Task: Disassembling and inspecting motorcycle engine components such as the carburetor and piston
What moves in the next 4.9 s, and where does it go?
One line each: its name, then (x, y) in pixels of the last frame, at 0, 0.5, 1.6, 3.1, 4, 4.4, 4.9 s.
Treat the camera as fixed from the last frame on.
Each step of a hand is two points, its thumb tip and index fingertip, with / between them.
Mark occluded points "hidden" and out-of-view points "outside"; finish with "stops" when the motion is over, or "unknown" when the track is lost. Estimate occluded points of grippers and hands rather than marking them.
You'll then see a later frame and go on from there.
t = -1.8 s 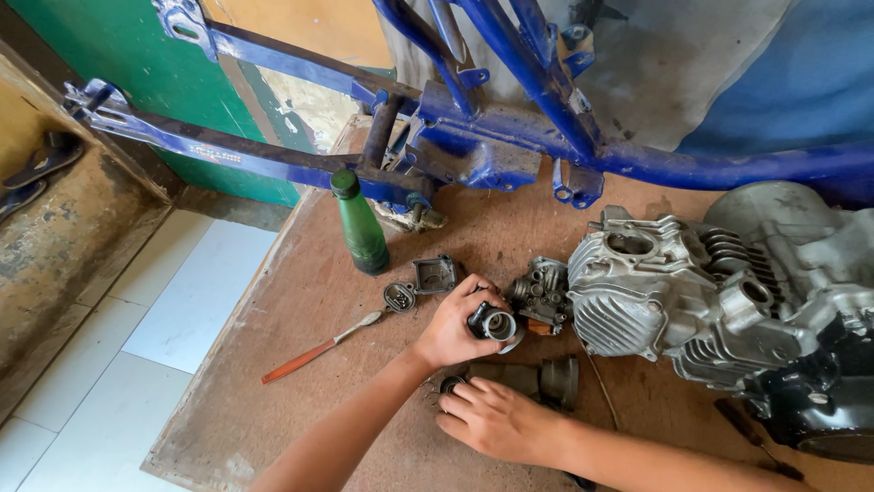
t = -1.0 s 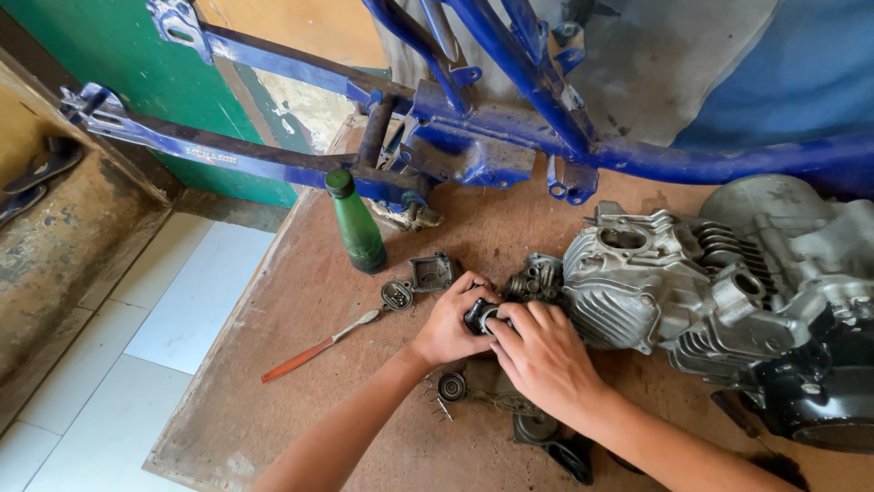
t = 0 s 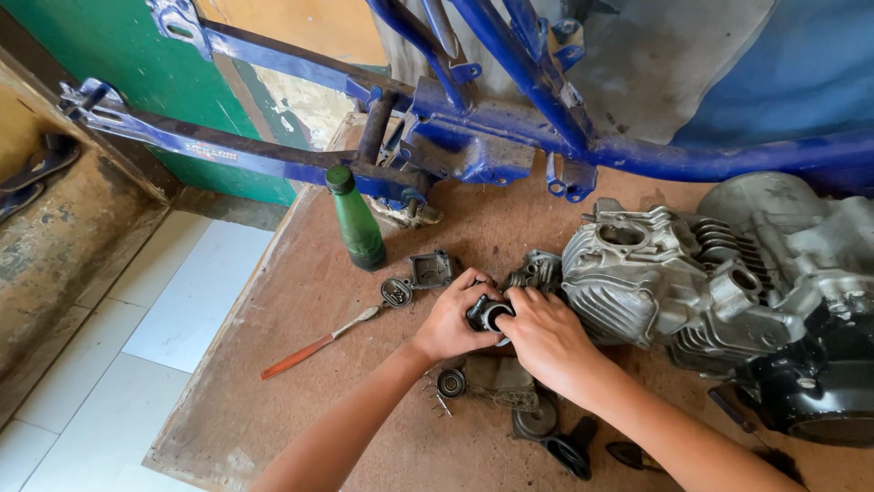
grey metal carburetor body: (488, 314) (489, 321) (490, 319) (486, 302) (461, 334) (471, 340) (471, 340)
silver cylindrical throttle slide: hidden hidden hidden (525, 295) (487, 319) (498, 315) (502, 319)
left hand: (504, 331)/(495, 302) (506, 339)/(499, 305) (502, 336)/(499, 306) (510, 320)/(494, 284) (421, 357)/(465, 324) (475, 308)/(479, 286) (495, 327)/(507, 307)
right hand: (517, 324)/(509, 329) (509, 339)/(512, 332) (515, 336)/(515, 336) (532, 309)/(550, 308) (491, 322)/(499, 297) (500, 325)/(512, 294) (514, 353)/(524, 296)

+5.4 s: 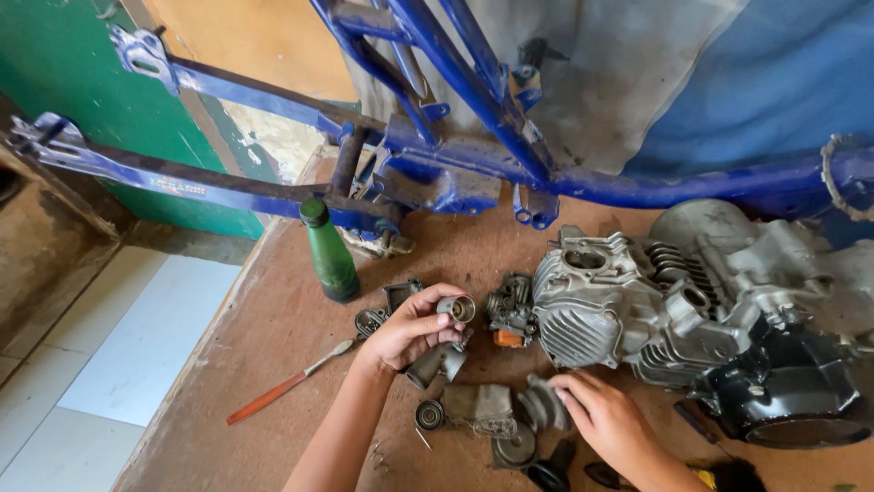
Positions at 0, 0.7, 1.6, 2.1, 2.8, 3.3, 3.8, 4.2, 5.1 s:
silver cylindrical throttle slide: (456, 310) (451, 275) (438, 288) (445, 290) (443, 298) (449, 298) (462, 265) (484, 260) (501, 300)
dirty beige toothbrush: (557, 391) (541, 382) (462, 322) (461, 329) (475, 310) (481, 314) (497, 310) (499, 316) (510, 311)
left hand: (448, 321)/(462, 297) (433, 277)/(456, 265) (418, 281)/(447, 274) (421, 282)/(454, 277) (423, 282)/(454, 279) (429, 283)/(460, 279) (445, 250)/(475, 248) (473, 245)/(500, 240) (488, 299)/(511, 281)
right hand: (563, 398)/(553, 388) (571, 409)/(556, 382) (472, 335)/(478, 336) (472, 345)/(479, 346) (483, 325)/(488, 324) (491, 327)/(500, 328) (512, 329)/(513, 322) (515, 339)/(514, 325) (535, 336)/(525, 311)

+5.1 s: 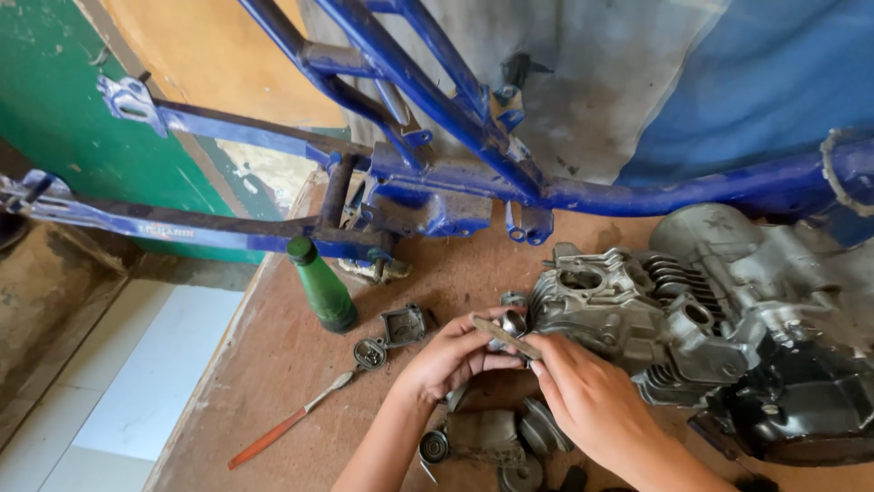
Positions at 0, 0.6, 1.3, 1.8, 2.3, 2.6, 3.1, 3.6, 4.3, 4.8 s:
silver cylindrical throttle slide: (507, 329) (516, 315) (587, 324) (593, 324) (598, 314) (594, 305) (596, 305) (595, 313) (592, 313) (602, 308)
dirty beige toothbrush: (516, 343) (549, 331) (620, 336) (649, 329) (656, 316) (636, 338) (640, 329) (655, 311) (632, 323) (640, 325)
left hand: (493, 330)/(516, 309) (498, 318)/(528, 286) (618, 360)/(605, 300) (631, 347)/(609, 304) (624, 334)/(605, 289) (628, 331)/(604, 286) (608, 333)/(602, 281) (620, 334)/(599, 287) (614, 335)/(596, 286) (615, 330)/(607, 276)
right hand: (543, 368)/(531, 342) (589, 346)/(583, 332) (654, 346)/(655, 331) (695, 348)/(698, 331) (703, 332)/(715, 322) (686, 341)/(689, 329) (683, 335)/(693, 324) (699, 325)/(716, 321) (660, 341)/(675, 339) (664, 359)/(663, 347)

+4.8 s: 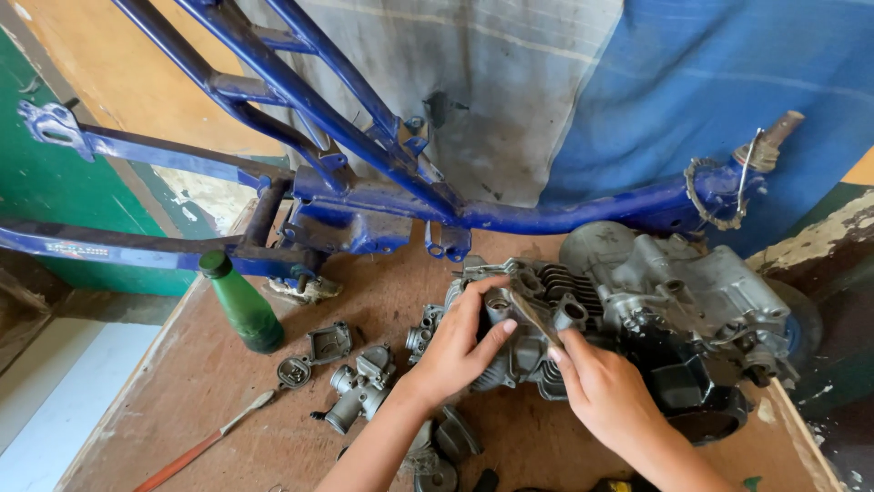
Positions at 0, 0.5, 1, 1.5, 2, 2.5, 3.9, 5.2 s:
silver cylindrical throttle slide: (498, 307) (504, 312) (522, 323) (526, 320) (529, 319) (529, 311) (518, 305) (521, 311)
dirty beige toothbrush: (541, 325) (543, 343) (553, 353) (549, 330) (566, 336) (559, 315) (576, 303) (560, 308)
left hand: (508, 326)/(503, 280) (505, 334)/(522, 275) (503, 338)/(544, 290) (498, 336)/(544, 277) (502, 334)/(537, 268) (526, 332)/(533, 273) (531, 327)/(531, 287) (527, 332)/(527, 292)
right hand: (559, 355)/(560, 344) (573, 367)/(579, 362) (583, 375)/(593, 360) (593, 352)/(566, 317) (597, 348)/(591, 325) (608, 338)/(594, 315) (610, 340)/(602, 301) (595, 354)/(577, 313)

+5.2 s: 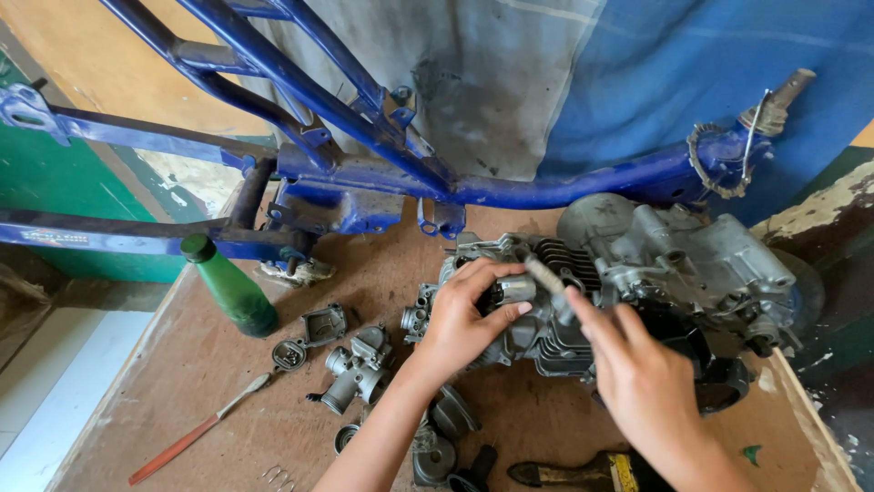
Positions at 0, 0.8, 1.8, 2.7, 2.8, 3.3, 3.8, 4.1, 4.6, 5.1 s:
silver cylindrical throttle slide: (515, 290) (516, 285) (516, 289) (495, 276) (495, 279) (496, 282) (505, 287) (499, 281) (499, 274) (504, 256)
dirty beige toothbrush: (556, 286) (530, 304) (549, 284) (551, 294) (538, 300) (555, 282) (530, 308) (566, 289) (565, 288) (541, 271)
left hand: (522, 311)/(521, 269) (511, 312)/(522, 266) (524, 309)/(516, 272) (505, 295)/(489, 264) (507, 298)/(491, 266) (504, 303)/(491, 271) (498, 309)/(509, 280) (508, 299)/(492, 269) (509, 296)/(494, 263) (483, 233)/(502, 242)
right hand: (592, 331)/(572, 289) (574, 347)/(546, 303) (592, 335)/(570, 289) (587, 341)/(572, 296) (580, 345)/(559, 303) (601, 328)/(577, 282) (586, 349)/(549, 303) (634, 340)/(593, 287) (615, 336)/(584, 282) (587, 327)/(561, 275)

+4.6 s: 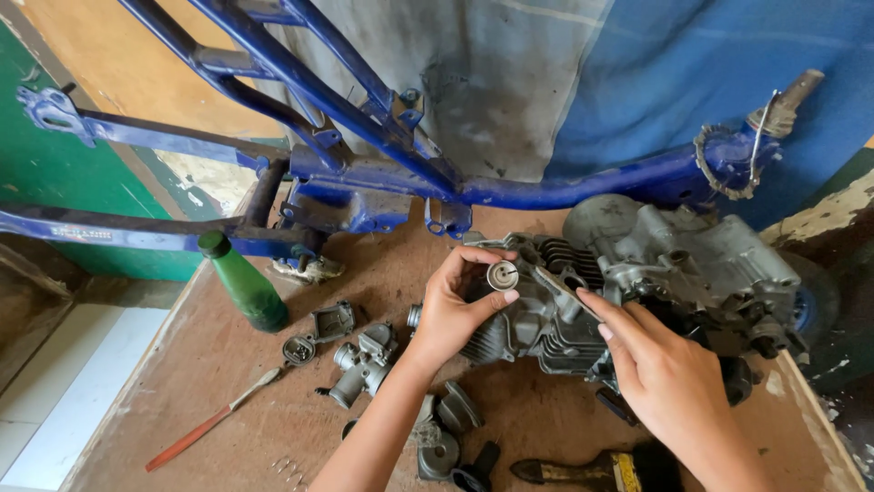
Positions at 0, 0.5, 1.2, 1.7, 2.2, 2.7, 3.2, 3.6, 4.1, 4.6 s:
silver cylindrical throttle slide: (503, 276) (508, 258) (507, 261) (496, 266) (498, 269) (502, 271) (501, 273) (505, 266) (519, 265) (523, 270)
dirty beige toothbrush: (568, 291) (552, 270) (538, 272) (523, 276) (523, 270) (510, 287) (535, 255) (508, 388) (544, 409) (544, 409)
dirty grey rag: (426, 421) (426, 421) (426, 421) (426, 421) (426, 421) (426, 421) (426, 421) (426, 421) (426, 421) (438, 405)
left hand: (512, 298)/(497, 265) (487, 236)/(506, 245) (486, 240)/(500, 250) (483, 245)/(507, 244) (485, 248)/(511, 247) (490, 253)/(515, 250) (490, 252)/(514, 249) (492, 253)/(504, 244) (509, 259)/(516, 240) (518, 268)/(523, 247)
right hand: (618, 340)/(587, 286) (590, 330)/(563, 278) (578, 330)/(557, 278) (561, 332)/(538, 284) (558, 323)/(540, 280) (550, 349)/(523, 302) (569, 324)/(554, 272) (537, 426)/(519, 389) (426, 454)/(429, 432) (401, 439)/(386, 413)

